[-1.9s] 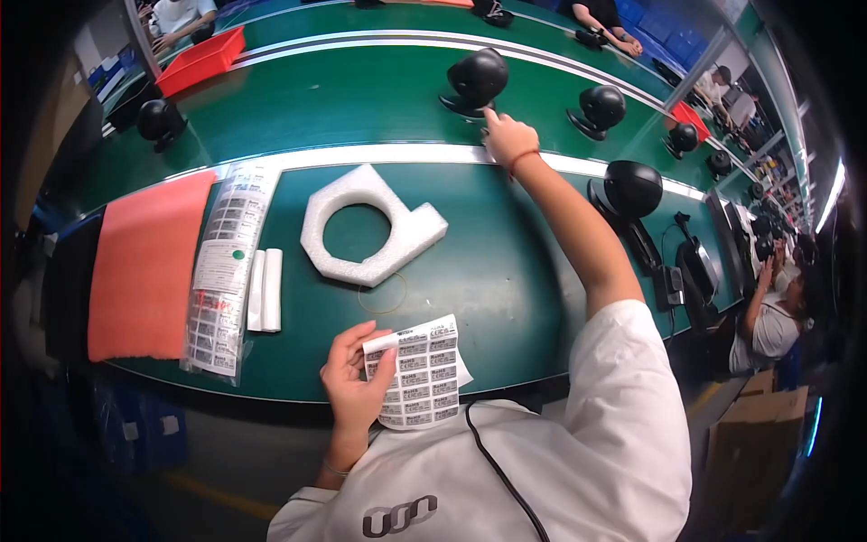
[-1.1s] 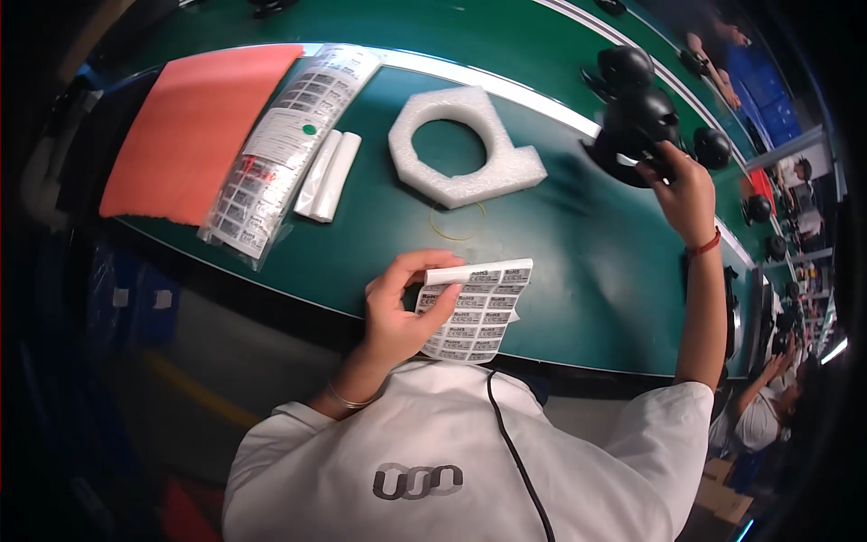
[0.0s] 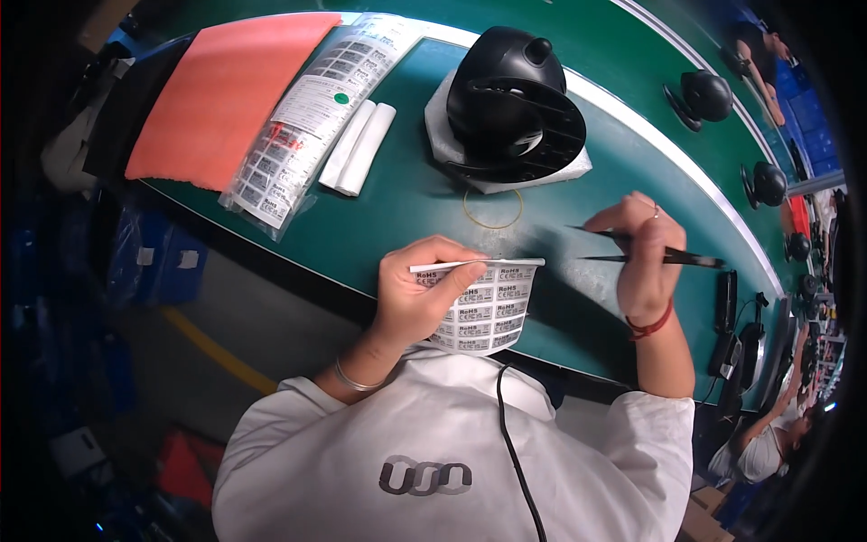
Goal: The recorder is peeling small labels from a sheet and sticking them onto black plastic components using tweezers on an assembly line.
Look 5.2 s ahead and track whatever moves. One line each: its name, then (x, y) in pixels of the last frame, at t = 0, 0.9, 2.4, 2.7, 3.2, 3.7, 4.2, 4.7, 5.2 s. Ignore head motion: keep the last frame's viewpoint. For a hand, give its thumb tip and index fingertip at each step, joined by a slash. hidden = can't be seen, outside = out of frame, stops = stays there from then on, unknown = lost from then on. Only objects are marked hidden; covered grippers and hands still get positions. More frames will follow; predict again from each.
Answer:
sheet of small printed labels: (485, 306) (488, 287) (488, 298) (488, 297) (494, 299) (487, 299) (492, 302) stops
black tweezers: (648, 252) (615, 256) (539, 250) (539, 248) (629, 216) hidden hidden hidden hidden
black round plastic component: (513, 106) (513, 106) (513, 106) (513, 106) (513, 106) (539, 63) (664, 59) (695, 85) (695, 85)
left hand: (476, 267)/(476, 261) (481, 255)/(473, 227) (484, 275)/(469, 228) (485, 272)/(470, 228) (487, 275)/(476, 234) (489, 270)/(474, 234) (494, 277)/(486, 242) (496, 278)/(490, 249) (494, 277)/(490, 255)
right hand: (636, 219)/(598, 232) (578, 257)/(582, 225) (532, 238)/(525, 219) (533, 238)/(525, 215) (626, 211)/(615, 202) (563, 114)/(583, 93) (634, 77)/(643, 81) (490, 13)/(505, 4) (556, 4)/outside

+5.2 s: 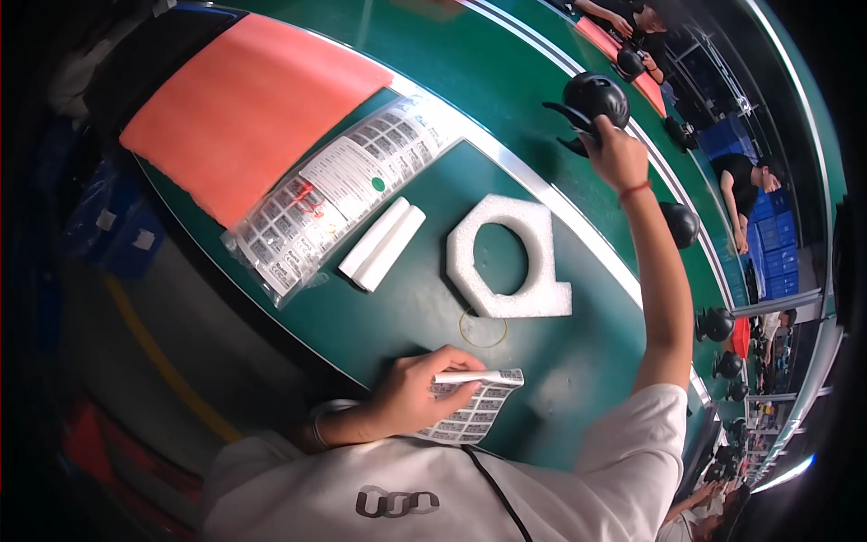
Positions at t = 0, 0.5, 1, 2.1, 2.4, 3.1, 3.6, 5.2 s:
sheet of small printed labels: (473, 405) (481, 409) (481, 414) (494, 415) (497, 410) (496, 413) (494, 411) hidden
black tweezers: hidden hidden (612, 393) (589, 413) (612, 398) (594, 390) (586, 408) (579, 343)
black round plastic component: (591, 108) (555, 259) (597, 272) stops
left hand: (472, 386)/(472, 367) (473, 378)/(471, 361) (468, 378)/(464, 367) (474, 376)/(477, 354) (478, 373)/(478, 349) (473, 376)/(481, 344) (472, 375)/(480, 337) unknown
right hand: (589, 138)/(601, 133) (566, 299)/(571, 279) (574, 373)/(609, 354) (575, 391)/(563, 399) (606, 381)/(592, 379) (576, 385)/(580, 376) (565, 394)/(572, 392) (583, 346)/(582, 340)

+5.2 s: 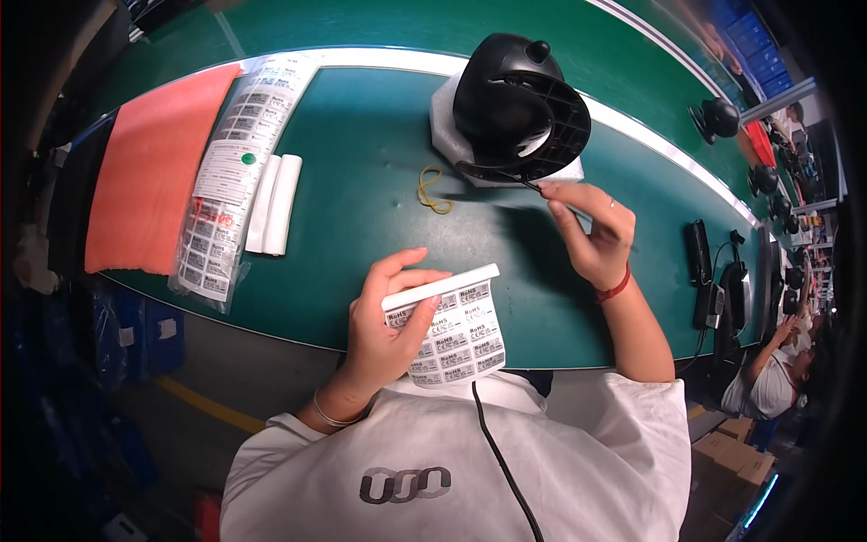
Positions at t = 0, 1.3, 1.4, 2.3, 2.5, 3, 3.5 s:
sheet of small printed labels: hidden (454, 353) (452, 351) (477, 342) (481, 332) (496, 342) (494, 322)
black tweezers: (555, 201) hidden hidden (578, 158) (577, 160) (605, 172) (645, 193)
black round plastic component: (519, 107) (544, 88) (570, 45) (593, 49) stops
right hand: (556, 201)/(549, 195) (551, 111)/(581, 92) (561, 63)/(590, 59) (573, 163)/(580, 151) (577, 162)/(586, 152) (566, 161)/(585, 137) (557, 391)/(557, 387)

